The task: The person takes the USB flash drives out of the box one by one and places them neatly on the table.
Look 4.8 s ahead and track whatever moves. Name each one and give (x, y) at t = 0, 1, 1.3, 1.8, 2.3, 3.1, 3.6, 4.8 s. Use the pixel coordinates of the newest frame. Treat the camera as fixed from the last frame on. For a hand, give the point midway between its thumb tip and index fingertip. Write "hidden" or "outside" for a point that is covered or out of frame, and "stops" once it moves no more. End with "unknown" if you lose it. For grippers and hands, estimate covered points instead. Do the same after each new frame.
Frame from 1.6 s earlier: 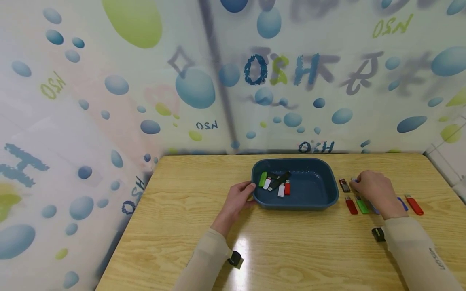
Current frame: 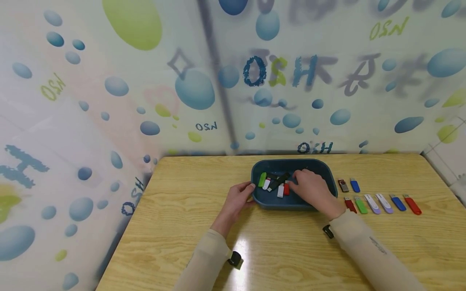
red USB flash drive: (287, 188) (288, 184) (290, 184) (299, 178) (318, 170) (354, 170) (364, 172) (364, 179)
right hand: (288, 183) (287, 186) (287, 187) (295, 180) (313, 173) (349, 172) (361, 175) (362, 185)

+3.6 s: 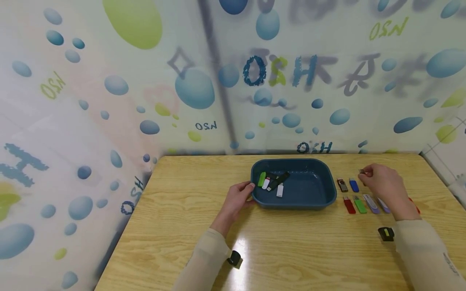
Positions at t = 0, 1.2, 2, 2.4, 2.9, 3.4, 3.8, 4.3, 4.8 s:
red USB flash drive: (363, 171) (363, 178) (365, 182) stops
white USB flash drive: (280, 190) (280, 190) (280, 190) (280, 190) (280, 190) (280, 187) (283, 187) (287, 187) (297, 183)
right hand: (360, 175) (361, 185) (331, 166) (293, 177) (279, 190) (277, 191) (282, 189) (285, 190) (294, 185)

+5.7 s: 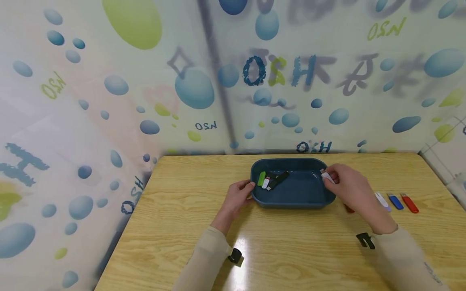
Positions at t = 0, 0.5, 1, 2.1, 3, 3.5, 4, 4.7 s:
white USB flash drive: (328, 177) (350, 175) (367, 175) (375, 173) (379, 177) hidden hidden hidden
right hand: (321, 178) (344, 177) (361, 177) (373, 175) (379, 180) unknown

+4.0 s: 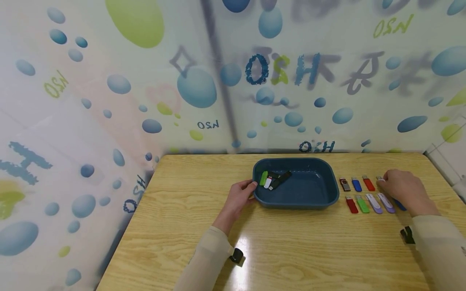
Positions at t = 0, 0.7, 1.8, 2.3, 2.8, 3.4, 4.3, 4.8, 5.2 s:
black USB flash drive: (286, 175) (286, 175) (286, 175) (284, 177) (287, 176) (289, 178) (294, 177) (302, 175) (311, 173)

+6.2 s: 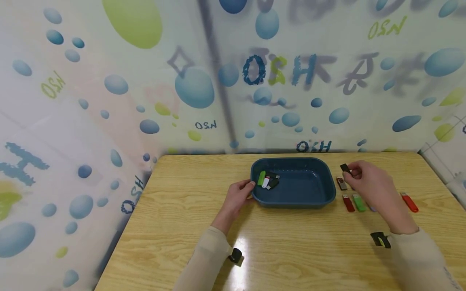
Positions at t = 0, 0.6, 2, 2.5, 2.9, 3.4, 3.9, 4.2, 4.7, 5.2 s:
black USB flash drive: (346, 168) (378, 166) (390, 174) hidden hidden hidden hidden (391, 180) stops
right hand: (343, 173) (376, 171) (392, 181) unknown

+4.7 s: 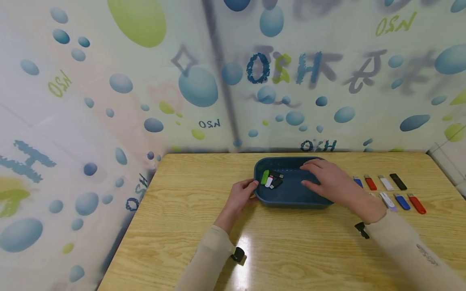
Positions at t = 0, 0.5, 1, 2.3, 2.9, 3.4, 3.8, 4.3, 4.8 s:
black USB flash drive with silver plug: (277, 183) (277, 183) (276, 184) (275, 186) (284, 182) (306, 180) (330, 185) (353, 196) (362, 212)
right hand: (299, 177) (276, 185) (270, 187) (269, 188) (277, 185) (298, 182) (320, 186) (347, 200) (356, 215)

